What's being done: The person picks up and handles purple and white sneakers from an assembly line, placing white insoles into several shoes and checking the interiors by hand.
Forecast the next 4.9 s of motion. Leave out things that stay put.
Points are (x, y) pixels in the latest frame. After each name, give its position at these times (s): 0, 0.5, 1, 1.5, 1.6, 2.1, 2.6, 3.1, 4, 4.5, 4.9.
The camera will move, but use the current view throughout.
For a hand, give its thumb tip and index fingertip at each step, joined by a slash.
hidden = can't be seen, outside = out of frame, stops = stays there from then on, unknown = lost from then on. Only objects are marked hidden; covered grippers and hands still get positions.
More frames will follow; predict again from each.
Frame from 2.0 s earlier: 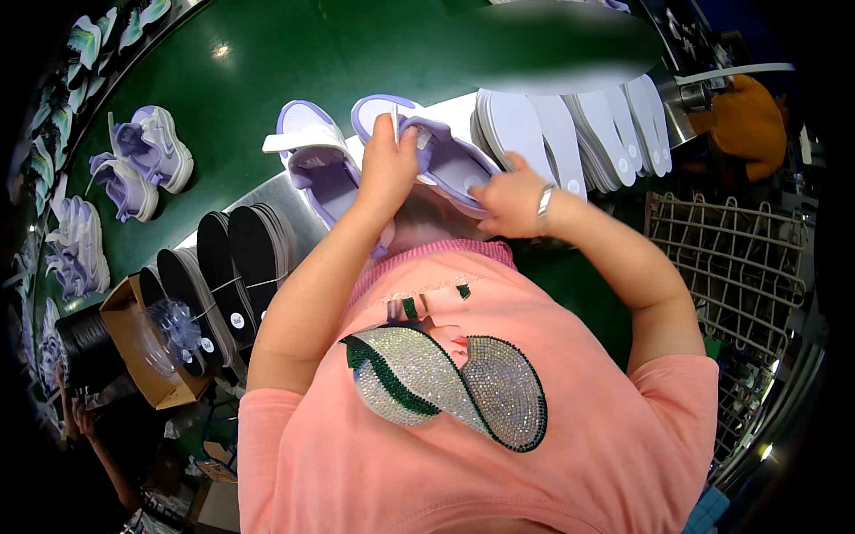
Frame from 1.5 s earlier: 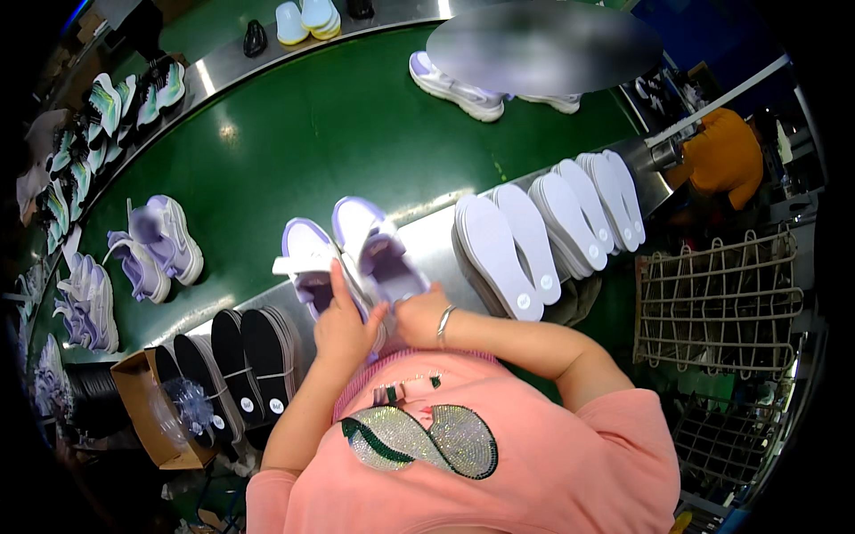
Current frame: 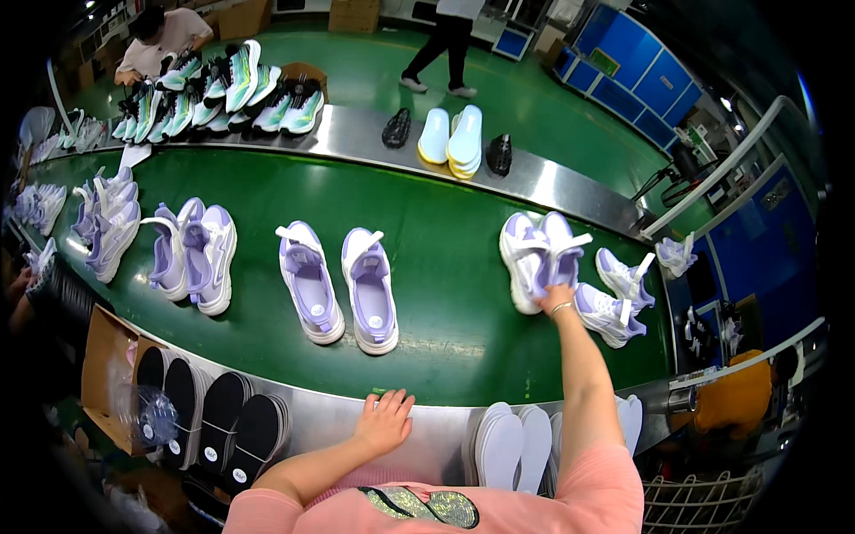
purple and white sneaker: (369, 290) (355, 281) (363, 323) stops
purple and white sneaker: (524, 262) (435, 379) (399, 447) (412, 445) (403, 441) (413, 443) (419, 444) (423, 463) (412, 445) (413, 439) (416, 437)
purple and white sneaker: (560, 254) (486, 370) (460, 461) (479, 473) stops
white insole: hidden hidden hidden hidden hidden hidden (513, 468) (512, 468) (432, 458) (438, 456) (422, 428)
left hand: (410, 421)/(409, 398) (374, 350)/(360, 325) (400, 441)/(373, 394) (404, 416)/(396, 392) (395, 412)/(393, 399) (399, 426)/(398, 401) (390, 429)/(402, 401) (424, 446)/(430, 433) (420, 405)/(418, 403) (421, 401)/(414, 394) (424, 399)/(418, 392)
right hand: (533, 302)/(546, 291) (459, 390)/(473, 370) (427, 492)/(436, 477) (411, 462)/(412, 442) (409, 444)/(419, 418) (419, 422)/(426, 405) (420, 443)/(414, 431) (507, 455)/(522, 446) (446, 484)/(448, 476) (460, 483)/(463, 474) (428, 454)/(426, 451)

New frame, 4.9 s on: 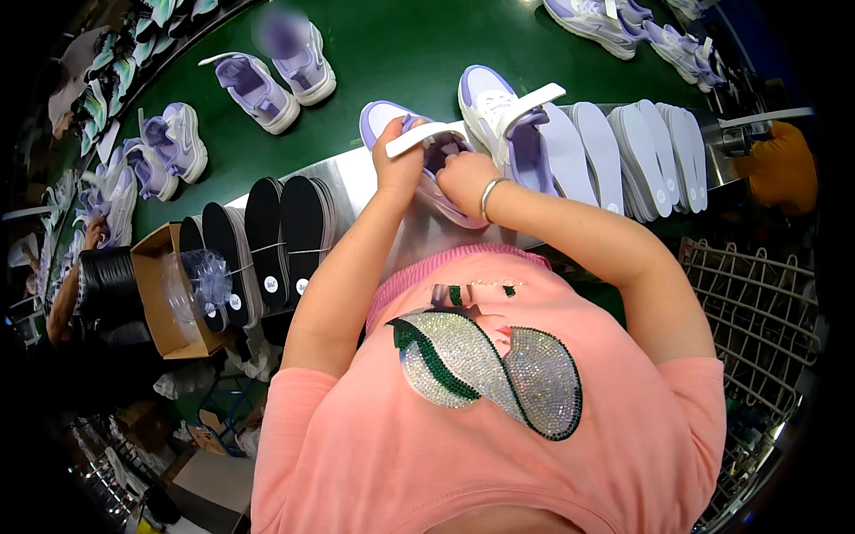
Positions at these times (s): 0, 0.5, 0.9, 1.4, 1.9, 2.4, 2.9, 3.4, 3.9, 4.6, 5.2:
purple and white sneaker: (423, 162) (428, 162) (427, 160) (408, 168) (392, 161) stops
purple and white sneaker: (505, 129) (505, 129) (505, 129) (505, 129) (498, 144) (499, 161) (491, 157) (494, 155) (494, 156) (497, 156) (509, 168)
white insole: (441, 163) (450, 171) (457, 178) (429, 191) (410, 173) stops
white insole: hidden hidden hidden (608, 154) (608, 154) (622, 143) (533, 181) (528, 165) (516, 160) (526, 172) (535, 187)
left hand: (422, 121)/(417, 120) (424, 122)/(422, 122) (430, 126)/(422, 122) (397, 133)/(396, 120) (519, 130)/(505, 102) (504, 121)/(495, 129) (503, 128)/(492, 137) (501, 128)/(488, 136) (503, 130)/(492, 136) (503, 130)/(491, 136) (494, 151)/(496, 148)
right hand: (457, 190)/(456, 188) (457, 191)/(457, 184) (486, 215)/(478, 202) (487, 211)/(480, 186) (567, 177)/(576, 165) (616, 163)/(629, 163) (534, 192)/(538, 186) (547, 200)/(550, 196) (528, 190)/(528, 190) (546, 212)/(547, 207) (584, 170)/(576, 155)

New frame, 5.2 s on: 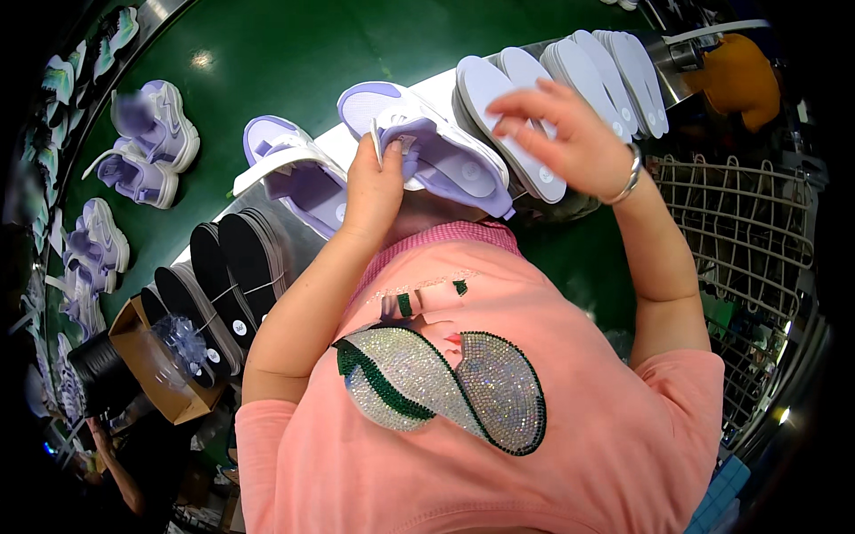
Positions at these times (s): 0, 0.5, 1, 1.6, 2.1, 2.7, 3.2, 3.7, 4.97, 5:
purple and white sneaker: (297, 174) (297, 174) (306, 166) (210, 70) (220, 82) stops
purple and white sneaker: (425, 150) (423, 138) (383, 129) (277, 46) (271, 49) stops
purple and white sneaker: outside outside outside outside outside outside (269, 113) (396, 128) (436, 130) (435, 131)
purple and white sneaker: hidden hidden outside outside outside outside (395, 27) (534, 71) stops
white insole: (454, 171) (454, 156) (404, 154) (279, 52) (279, 46) (279, 46) hidden hidden hidden hidden
white insole: hidden hidden hidden hidden hidden (520, 107) (523, 111) (526, 115) (472, 134) (469, 135)
left hand: (397, 142)/(400, 136) (406, 114)/(403, 116) (376, 189)/(322, 153) (272, 64)/(234, 45) (410, 133)/(397, 112) (413, 118)/(399, 100) (436, 123)/(358, 112) (398, 127)/(371, 103) (416, 88)/(406, 84) (410, 86)/(402, 84)
right hand: (503, 148)/(490, 128) (494, 196)/(485, 191) (421, 216)/(419, 204) (470, 32)/(467, 23) outside outside (449, 97)/(455, 83) (513, 103)/(522, 93) (523, 158)/(523, 155) (518, 159)/(516, 156)

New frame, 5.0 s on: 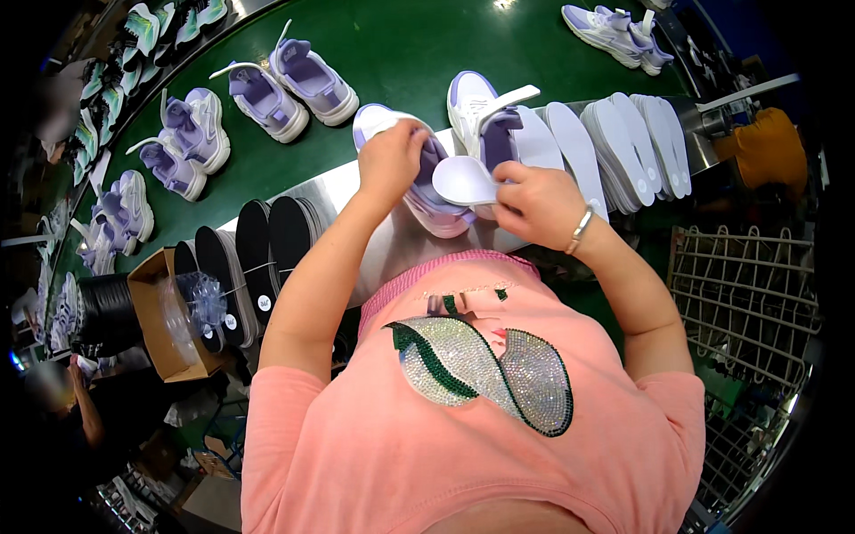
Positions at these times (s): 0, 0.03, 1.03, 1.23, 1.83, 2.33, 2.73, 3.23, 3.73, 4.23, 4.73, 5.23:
purple and white sneaker: (414, 171) (414, 171) (418, 171) (419, 170) (424, 168) (424, 165) (426, 171) (427, 180) (442, 178) (394, 167) stops
purple and white sneaker: (484, 129) (484, 129) (484, 129) (484, 129) (484, 129) (484, 129) (484, 129) (484, 129) (484, 129) (484, 129) (500, 142) (495, 138)
white insole: (466, 182) (464, 183) (455, 177) (440, 172) (445, 173) (450, 173) (452, 181) (457, 197) (459, 210) (404, 188) stops
white insole: hidden hidden hidden hidden hidden hidden hidden hidden hidden (589, 138) (597, 134) (543, 178)
left hand: (425, 136)/(418, 132) (420, 133)/(415, 131) (415, 129)/(410, 131) (416, 129)/(412, 130) (421, 125)/(416, 131) (421, 126)/(419, 130) (416, 135)/(417, 136) (421, 143)/(420, 144) (409, 143)/(414, 141) (335, 108)/(337, 101) (497, 115)/(478, 120) (497, 119)/(478, 118)
right hand: (507, 207)/(509, 205) (504, 208)/(504, 205) (495, 204)/(500, 195) (464, 197)/(463, 192) (457, 196)/(455, 192) (477, 205)/(472, 198) (473, 202)/(465, 192) (487, 226)/(483, 220) (536, 167)/(535, 153) (552, 168)/(553, 155) (597, 161)/(613, 155) (533, 194)/(541, 196)

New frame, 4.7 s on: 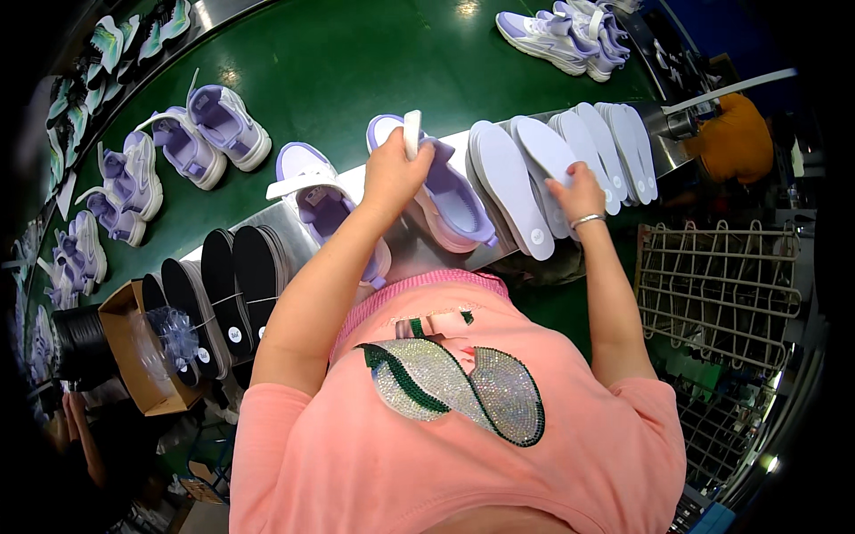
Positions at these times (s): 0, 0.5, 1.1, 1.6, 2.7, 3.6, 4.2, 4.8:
purple and white sneaker: (325, 207) (325, 207) (325, 207) (325, 207) (325, 207) (325, 207) (325, 207) (346, 190)
white insole: (549, 154) (482, 215) (503, 235) (471, 227) (456, 188) (471, 203) (470, 201) (433, 200)
left hand: (433, 145)/(414, 149) (434, 149)/(414, 148) (425, 157)/(407, 154) (436, 161)/(418, 158) (441, 157)/(424, 155) (444, 157)/(429, 156) (451, 157)/(438, 158) (409, 215)/(369, 170)
right hand: (550, 182)/(568, 174) (474, 230)/(484, 230) (490, 245)/(485, 242) (456, 223)/(468, 217) (458, 219)/(464, 215) (494, 240)/(488, 232) (497, 244)/(492, 235) (437, 252)/(437, 244)

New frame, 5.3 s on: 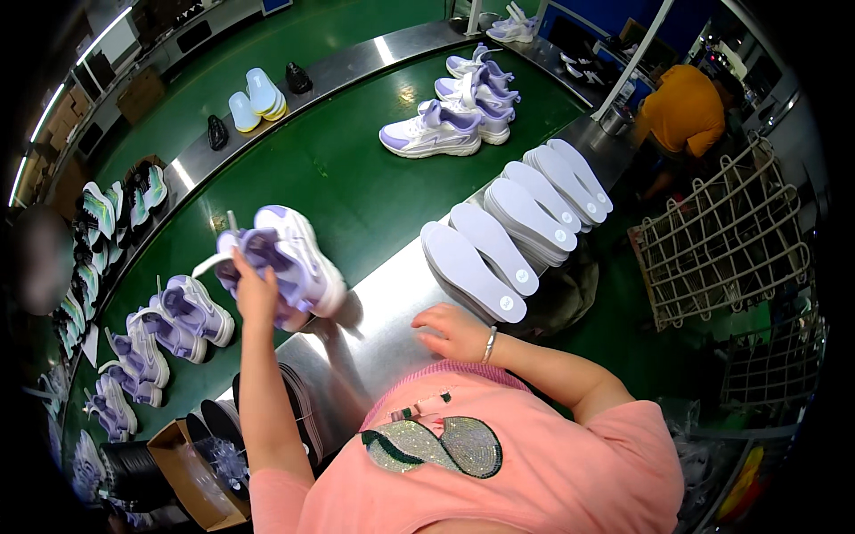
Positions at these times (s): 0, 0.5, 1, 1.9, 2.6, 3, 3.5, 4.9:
purple and white sneaker: (299, 260) (279, 248) stops
purple and white sneaker: (430, 133) (430, 133) (437, 141) (351, 286) (372, 303) (372, 302) (372, 305) (365, 316)
purple and white sneaker: (477, 120) (477, 120) (456, 109) (378, 246) (404, 282) stops
white insole: (339, 290) (288, 252) (288, 252) hidden hidden hidden hidden hidden
white insole: hidden (467, 252) (467, 252) (467, 252) (467, 252) (479, 249) (411, 305) hidden
left hand: (271, 271)/(239, 249) (400, 331)/(384, 305) (413, 342)/(399, 318) (416, 282)/(344, 274) (380, 301)/(341, 285) (377, 300)/(348, 286) (346, 275)/(345, 282) (369, 322)/(342, 302)
right hand: (423, 339)/(416, 328) (463, 200)/(461, 185) (482, 152)/(481, 133) (432, 291)/(433, 269) (457, 277)/(456, 272) (479, 267)/(489, 249) (453, 312)/(461, 306) (395, 331)/(393, 327)

